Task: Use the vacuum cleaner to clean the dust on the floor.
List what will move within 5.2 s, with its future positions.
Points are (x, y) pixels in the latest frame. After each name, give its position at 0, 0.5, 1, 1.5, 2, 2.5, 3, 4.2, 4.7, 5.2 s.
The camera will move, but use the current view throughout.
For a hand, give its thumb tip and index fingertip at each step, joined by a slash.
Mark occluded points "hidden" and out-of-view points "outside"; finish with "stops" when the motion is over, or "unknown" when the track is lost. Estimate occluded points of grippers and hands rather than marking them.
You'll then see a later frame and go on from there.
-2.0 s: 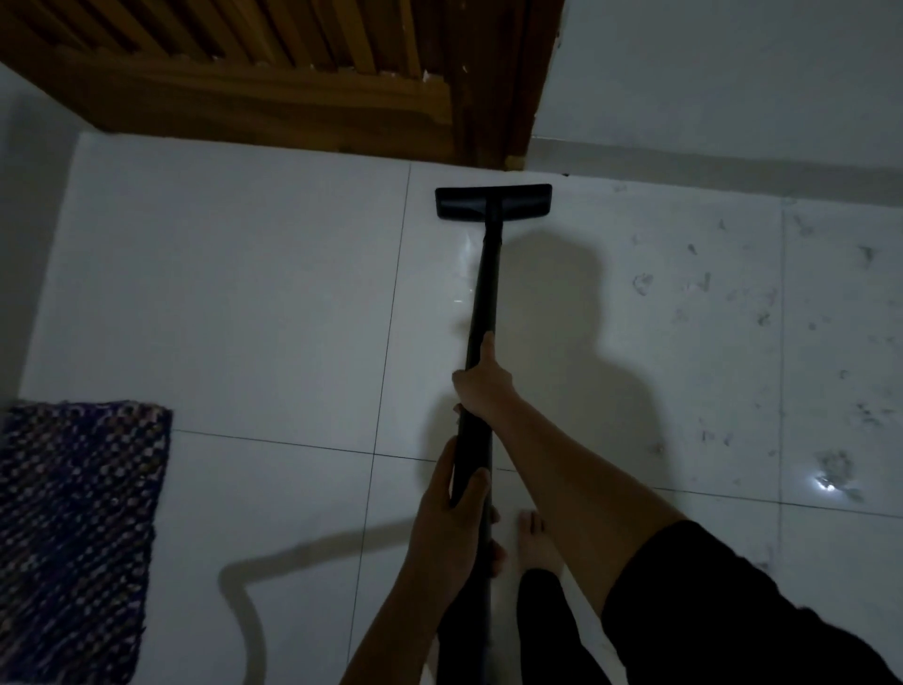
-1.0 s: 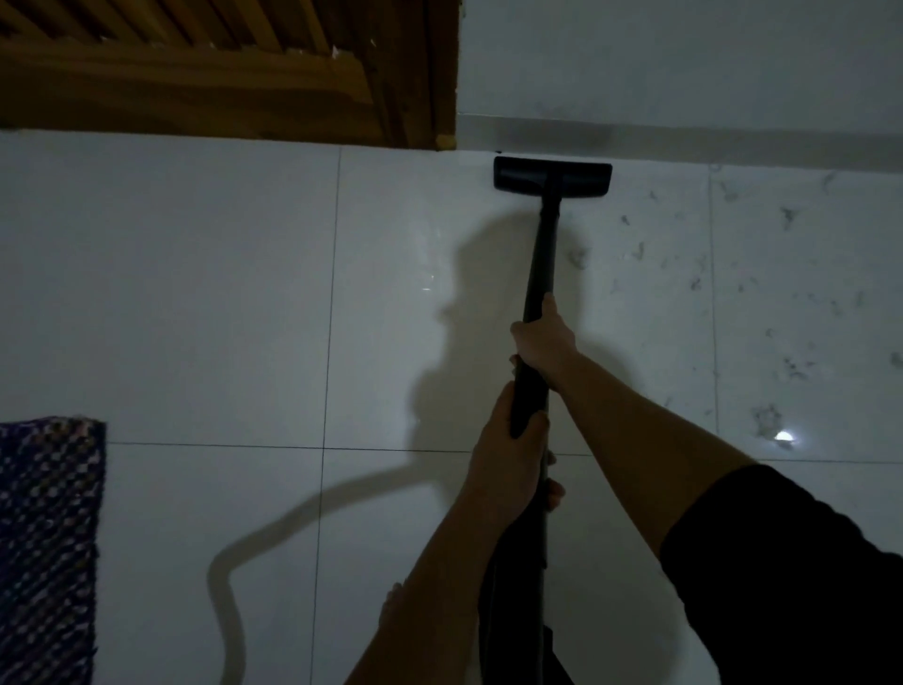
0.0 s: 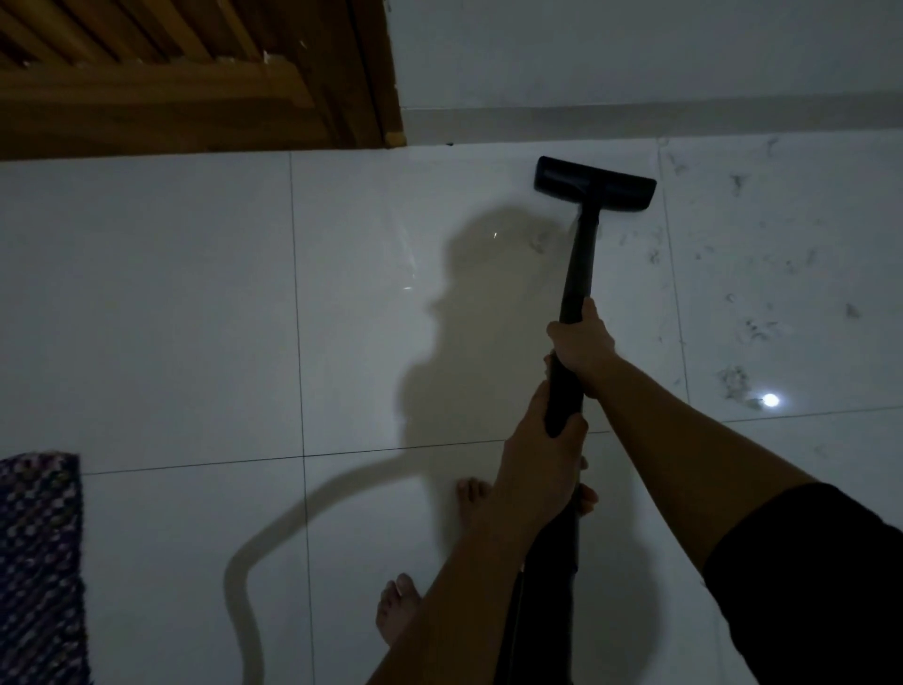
black vacuum wand with hose and floor nozzle: (571, 308) (555, 348) (531, 392) (558, 444) (588, 564) (648, 648) outside outside outside outside
left hand: (580, 413)/(573, 373) (554, 470)/(549, 421) (534, 525)/(530, 471) (551, 587)/(552, 531) outside outside outside outside outside outside
right hand: (555, 328)/(581, 298) (535, 372)/(567, 334) (515, 412)/(550, 369) (538, 458)/(572, 418) (564, 566)/(598, 520) (608, 634)/(638, 578) outside/(626, 655) outside outside outside/(869, 680)

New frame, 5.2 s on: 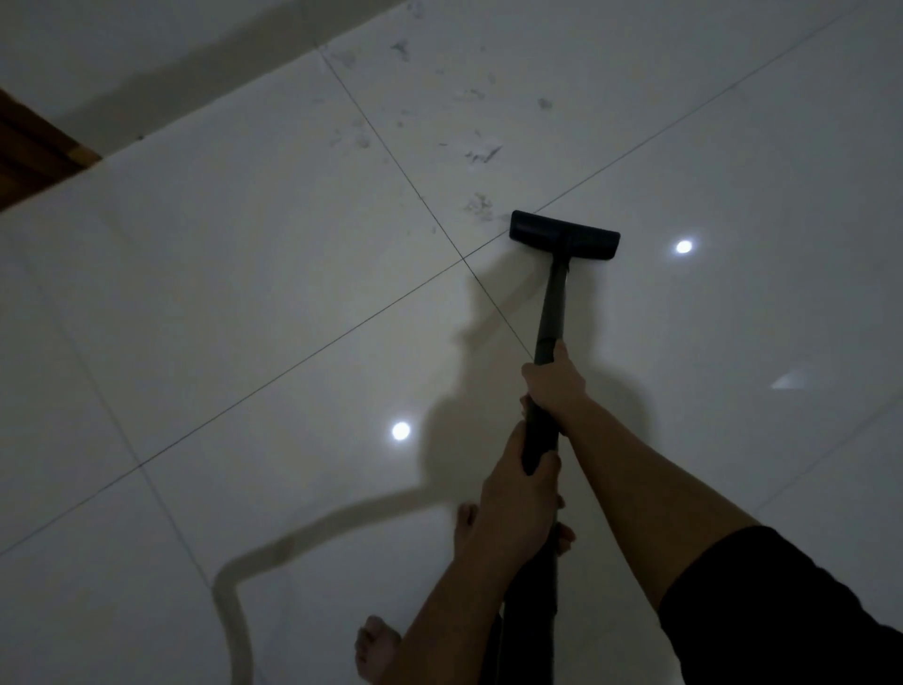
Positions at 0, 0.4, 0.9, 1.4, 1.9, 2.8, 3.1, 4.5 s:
black vacuum wand with hose and floor nozzle: (546, 350) (541, 370) (483, 400) (454, 343) (417, 352) (296, 189) (291, 136) (350, 38)
left hand: (552, 452)/(541, 409) (546, 469)/(538, 426) (489, 526)/(482, 480) (474, 446)/(462, 411) (443, 450)/(430, 414) (291, 242)/(277, 217) (290, 174)/(278, 152) (360, 65)/(351, 69)
right hand: (527, 371)/(561, 337) (523, 390)/(555, 356) (471, 421)/(506, 377) (447, 368)/(476, 322) (415, 381)/(438, 331) (311, 234)/(339, 195) (305, 179)/(330, 145) (357, 77)/(376, 50)

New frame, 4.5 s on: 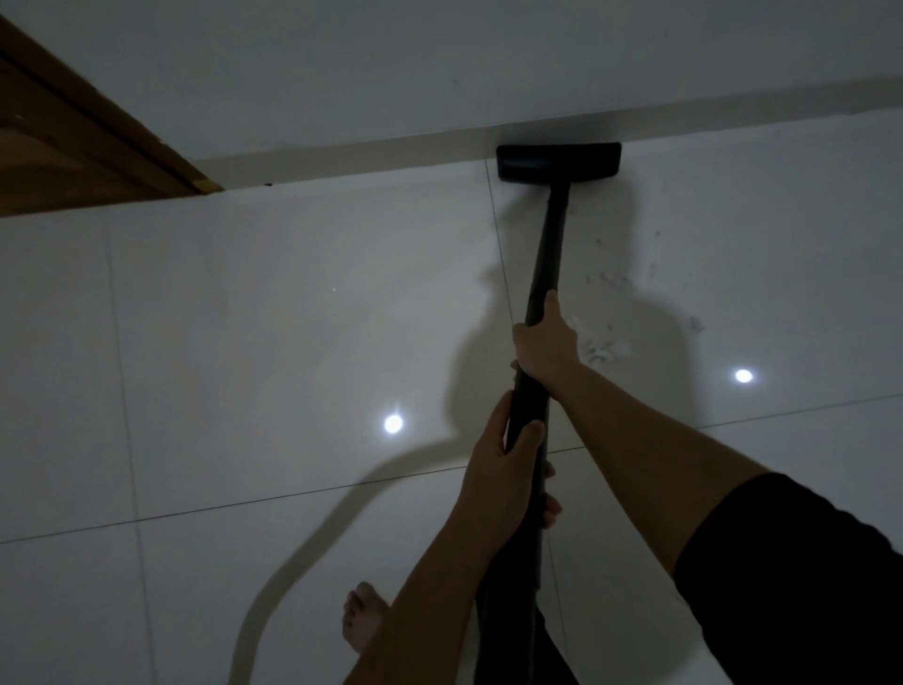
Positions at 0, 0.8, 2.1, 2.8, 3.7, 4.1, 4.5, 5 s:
black vacuum wand with hose and floor nozzle: (538, 311) (641, 289) (634, 400) (695, 451) (599, 452) (651, 456) (658, 472) (613, 498)
left hand: (540, 421)/(525, 381) (651, 386)/(635, 349) (639, 531)/(627, 477) (692, 588)/(685, 530) (586, 597)/(590, 542) (641, 588)/(643, 542) (645, 607)/(645, 554) (591, 645)/(597, 593)
right hand: (523, 328)/(558, 289) (620, 307)/(655, 273) (606, 415)/(641, 375) (659, 457)/(701, 425) (576, 459)/(617, 422) (623, 463)/(659, 433) (621, 474)/(653, 449) (579, 494)/(616, 466)

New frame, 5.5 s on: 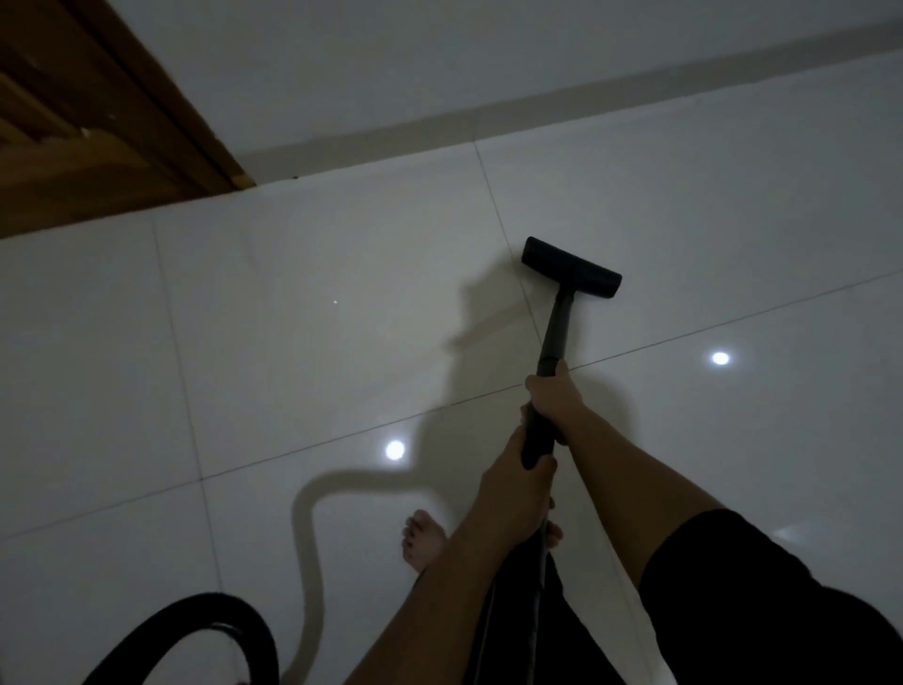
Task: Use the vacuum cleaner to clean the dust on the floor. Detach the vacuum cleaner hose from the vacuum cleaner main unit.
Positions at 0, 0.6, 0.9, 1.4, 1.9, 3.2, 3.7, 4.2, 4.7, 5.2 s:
black vacuum wand with hose and floor nozzle: (546, 367) (546, 424) (506, 436) (410, 581) (381, 655) (299, 639) outside outside outside outside
left hand: (546, 454)/(544, 424) (568, 530)/(560, 494) (521, 553)/(514, 514) outside outside outside outside outside outside outside
right hand: (527, 383)/(551, 359) (531, 442)/(550, 406) (488, 446)/(508, 417) (407, 566)/(426, 535) (368, 598)/(414, 549) (318, 626)/(322, 553) outside/(245, 684) outside outside outside

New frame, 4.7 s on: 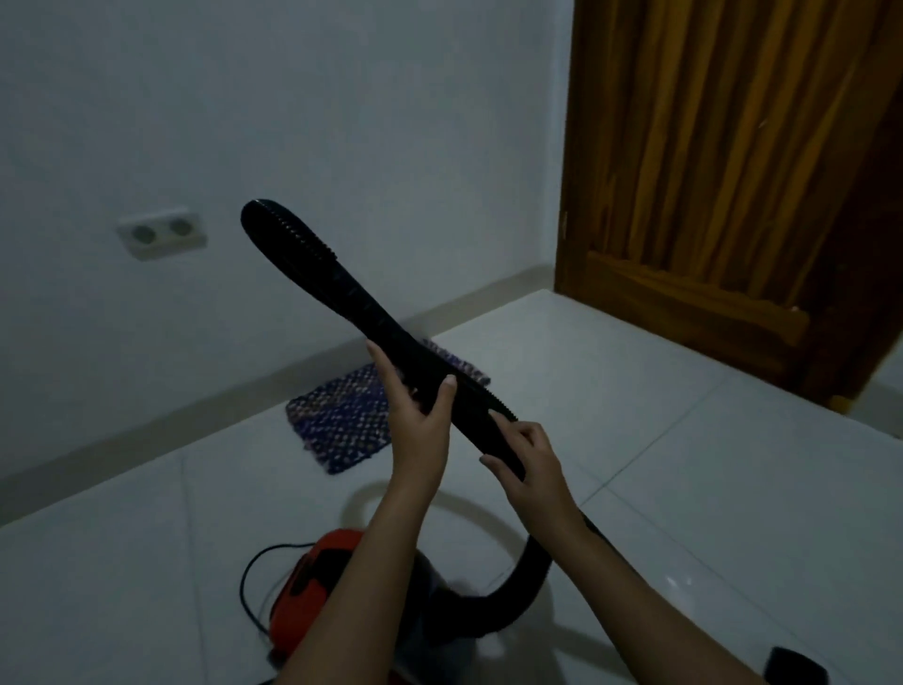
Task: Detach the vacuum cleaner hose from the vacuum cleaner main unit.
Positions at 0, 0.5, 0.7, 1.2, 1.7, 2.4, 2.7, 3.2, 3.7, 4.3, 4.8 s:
black vacuum wand with hose and floor nozzle: (468, 410) (415, 456) (411, 449) (429, 451) (451, 442) (415, 463) (409, 475) (401, 480) (407, 479) (408, 479) (417, 478)
left hand: (453, 369)/(369, 323) (393, 425)/(333, 394) (393, 424)/(334, 391) (419, 436)/(356, 399) (335, 470)/(319, 452) (293, 574)/(292, 582) (287, 588)/(286, 596) (282, 589)/(282, 599) (291, 587)/(296, 594) (288, 583)/(292, 592) (344, 557)/(352, 555)
right hand: (485, 452)/(490, 404) (435, 444)/(449, 425) (445, 433)/(448, 416) (427, 468)/(459, 408) (439, 467)/(465, 404) (403, 482)/(423, 431) (393, 493)/(411, 440) (385, 496)/(402, 442) (392, 496)/(407, 441) (393, 495)/(407, 441) (403, 495)/(416, 441)

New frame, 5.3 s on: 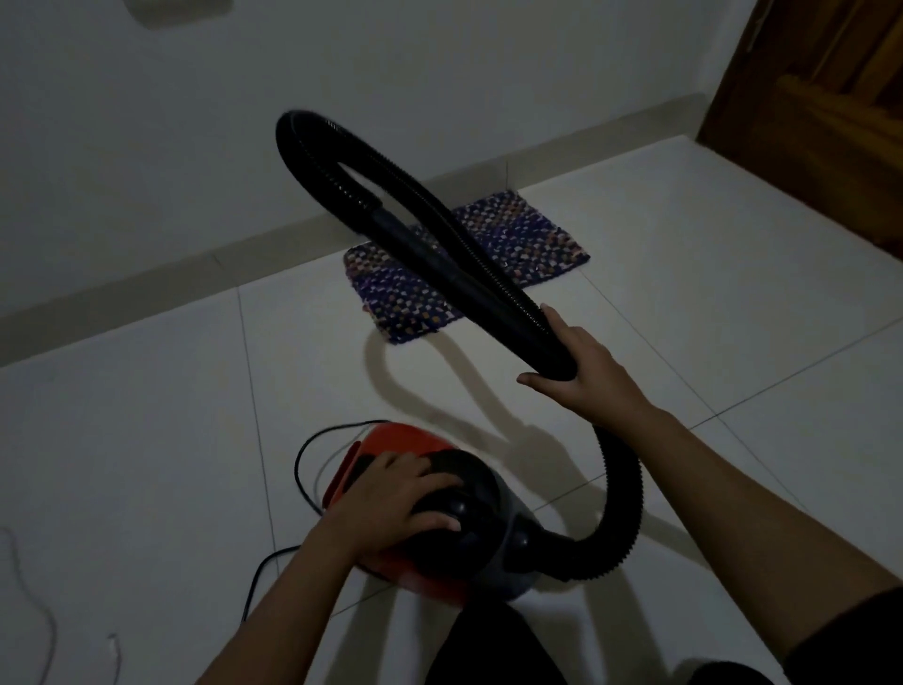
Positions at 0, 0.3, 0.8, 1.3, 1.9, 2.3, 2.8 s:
black vacuum wand with hose and floor nozzle: (546, 353) (573, 228) outside outside outside outside outside
red and black vacuum cleaner main unit: (430, 520) (428, 503) (323, 166) (400, 113) (377, 160) (388, 190) (400, 186)
left hand: (458, 521)/(458, 477) (455, 448)/(455, 422) (342, 59)/(338, 83) (405, 34)/(387, 42) (388, 123)/(381, 136) (391, 160)/(381, 163) (397, 159)/(393, 149)
right hand: (520, 375)/(545, 298) (538, 249)/(581, 173) outside outside outside outside outside

